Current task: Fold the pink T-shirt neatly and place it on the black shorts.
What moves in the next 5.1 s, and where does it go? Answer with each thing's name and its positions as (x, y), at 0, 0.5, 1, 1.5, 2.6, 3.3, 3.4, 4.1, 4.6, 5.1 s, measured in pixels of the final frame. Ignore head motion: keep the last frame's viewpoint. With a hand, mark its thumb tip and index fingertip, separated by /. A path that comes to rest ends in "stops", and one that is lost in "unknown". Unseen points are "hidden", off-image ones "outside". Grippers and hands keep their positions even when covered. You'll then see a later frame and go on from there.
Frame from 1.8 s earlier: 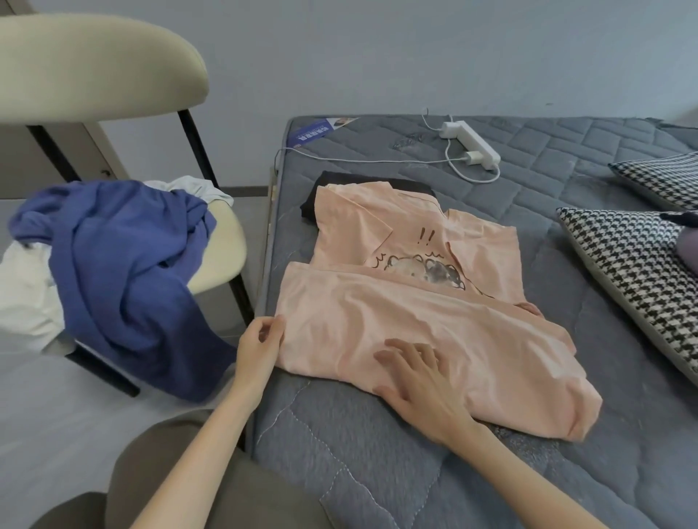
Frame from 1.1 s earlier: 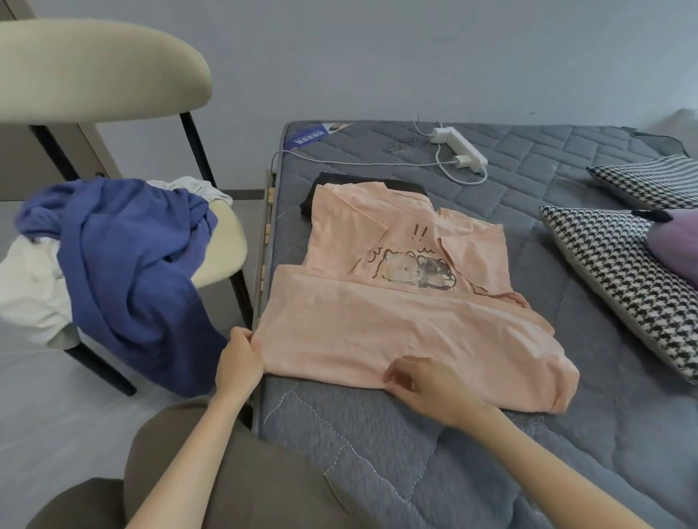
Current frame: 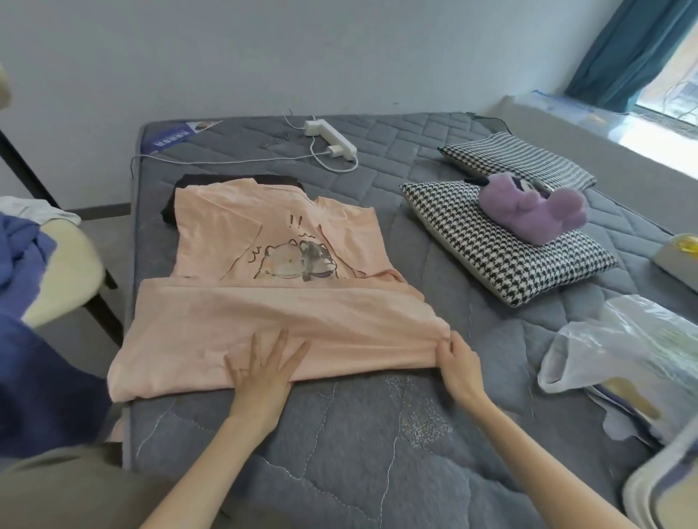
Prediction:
pink T-shirt: (278, 292) (282, 292) (283, 288) (281, 287) (287, 289) (289, 279) (291, 277) (300, 324) (296, 294) (295, 278)
left hand: (286, 376)/(296, 332) (316, 355)/(301, 312) (296, 333)/(269, 301) (306, 331)/(284, 298) (255, 390)/(245, 334) (179, 367)/(191, 344) (162, 348)/(179, 327) (138, 333)/(144, 334) (160, 237)/(169, 243) (189, 210)/(198, 216)
right hand: (445, 340)/(444, 356) (413, 286)/(416, 303) (428, 289)/(423, 299) (428, 284)/(426, 290) (342, 392)/(336, 346) (396, 341)/(380, 330) (408, 331)/(392, 321) (438, 314)/(429, 297) (403, 239)/(395, 237) (378, 221)/(372, 216)

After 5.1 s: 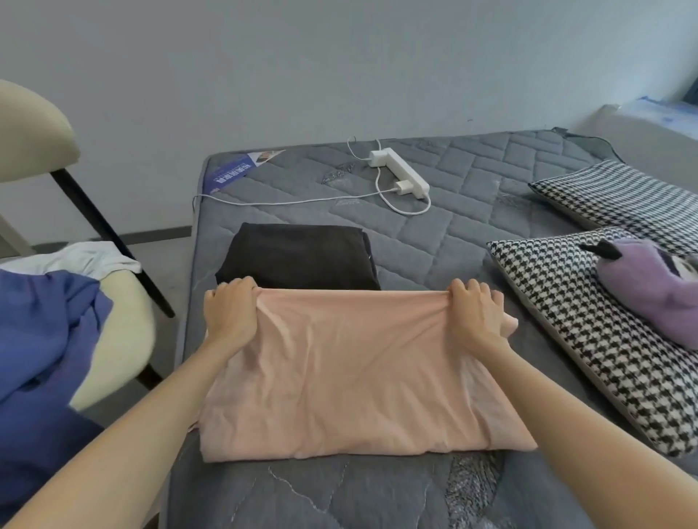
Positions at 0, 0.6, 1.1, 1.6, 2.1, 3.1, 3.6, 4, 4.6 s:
pink T-shirt: (358, 369) (362, 378) (370, 374) (373, 377) (361, 376) (354, 384) (362, 382) stops
left hand: (244, 287)/(253, 292) (259, 358)/(251, 331) (218, 398)/(208, 406) (194, 398)/(196, 412) (243, 406)/(240, 371) (378, 408)/(367, 369) (355, 383)/(338, 347) (312, 335)/(296, 311) (273, 368)/(255, 338)
right hand: (465, 304)/(457, 295) (455, 354)/(461, 330) (374, 389)/(370, 357) (363, 406)/(357, 372) (465, 390)/(469, 362) (541, 431)/(539, 411) (405, 368)/(399, 339) (450, 336)/(462, 317) (452, 340)/(457, 318)

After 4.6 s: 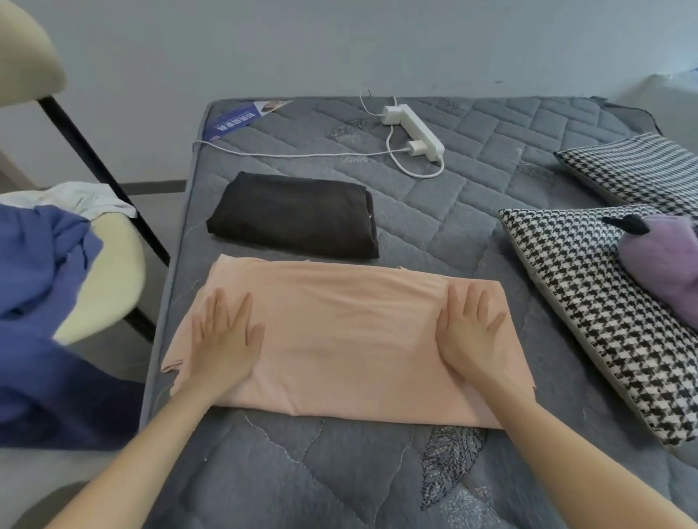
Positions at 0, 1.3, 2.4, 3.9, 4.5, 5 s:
pink T-shirt: (349, 341) (314, 353) (309, 354) (196, 281) (264, 436) (256, 434)
left hand: (258, 321)/(242, 289) (157, 350)/(159, 362) (221, 375)/(237, 377) (48, 239)/(70, 263) (184, 512)/outside (162, 475)/(163, 445)
right hand: (448, 308)/(456, 286) (226, 265)/(234, 267) (259, 271)/(279, 280) (295, 192)/(294, 202) (375, 453)/(377, 448) (373, 438)/(364, 416)

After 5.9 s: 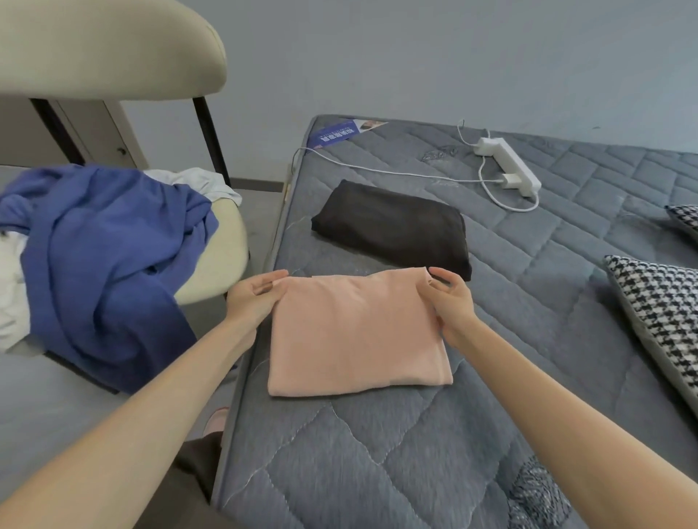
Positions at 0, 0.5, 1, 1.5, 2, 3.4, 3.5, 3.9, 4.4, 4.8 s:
pink T-shirt: (358, 333) (351, 329) (350, 332) (350, 332) (351, 331) (394, 226) stops
left hand: (285, 285)/(284, 272) (272, 286)/(270, 275) (321, 309)/(313, 279) (294, 306)/(282, 281) (288, 313)/(283, 330) (396, 188)/(395, 174) (399, 192)/(401, 179) (393, 201)/(390, 185) (361, 194)/(360, 181) (335, 205)/(331, 199)
right hand: (417, 278)/(429, 269) (423, 287)/(426, 272) (365, 306)/(361, 281) (393, 305)/(401, 282) (406, 308)/(415, 318) (414, 196)/(414, 184) (410, 199)/(411, 186) (410, 212)/(417, 198) (424, 214)/(432, 201) (439, 222)/(449, 225)

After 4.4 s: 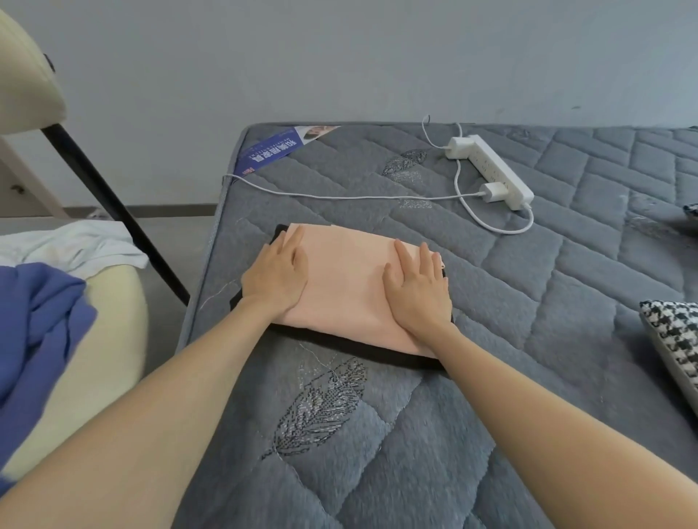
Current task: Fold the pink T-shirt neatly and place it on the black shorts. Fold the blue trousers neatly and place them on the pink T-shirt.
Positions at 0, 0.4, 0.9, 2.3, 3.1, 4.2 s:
blue trousers: (33, 344) (33, 344) (33, 344) outside hidden hidden
left hand: (299, 246)/(298, 225) (257, 278)/(256, 261) (102, 321)/(118, 268) outside unknown
right hand: (390, 265)/(400, 241) (411, 281)/(425, 276) (295, 291)/(296, 255) outside unknown

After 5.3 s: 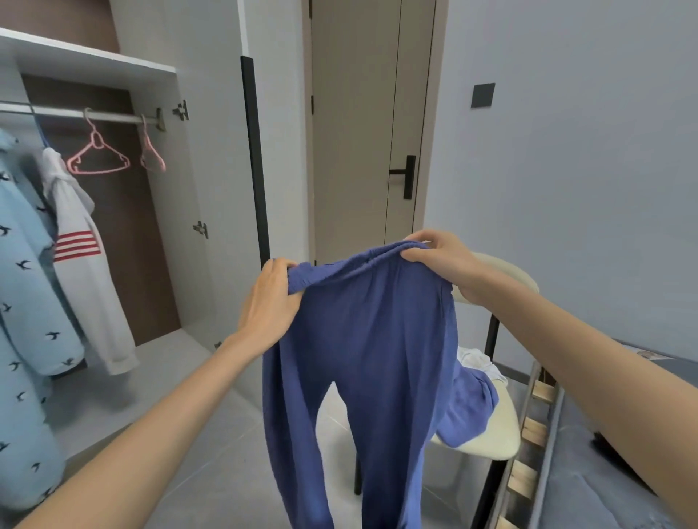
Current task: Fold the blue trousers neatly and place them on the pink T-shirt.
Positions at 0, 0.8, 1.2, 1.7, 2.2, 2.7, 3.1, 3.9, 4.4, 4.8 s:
blue trousers: (365, 376) (346, 387) (342, 386) (332, 379) (348, 365) (352, 368) (349, 362) (332, 364) (322, 381) (314, 380)
left hand: (301, 279)/(296, 271) (297, 278)/(300, 272) (287, 266)/(283, 283) (329, 251)/(324, 263) (341, 243)/(354, 256) (335, 235)/(349, 244) (335, 216)/(350, 214) (281, 229)/(295, 236) (278, 240)/(292, 239) (256, 228)/(270, 230)
right hand: (404, 249)/(398, 246) (409, 251)/(413, 257) (397, 260)/(403, 274) (348, 260)/(342, 267) (354, 257)/(356, 253) (373, 264)/(375, 242) (365, 262)/(360, 239) (354, 255)/(359, 235) (327, 261)/(346, 252) (344, 239)/(347, 231)

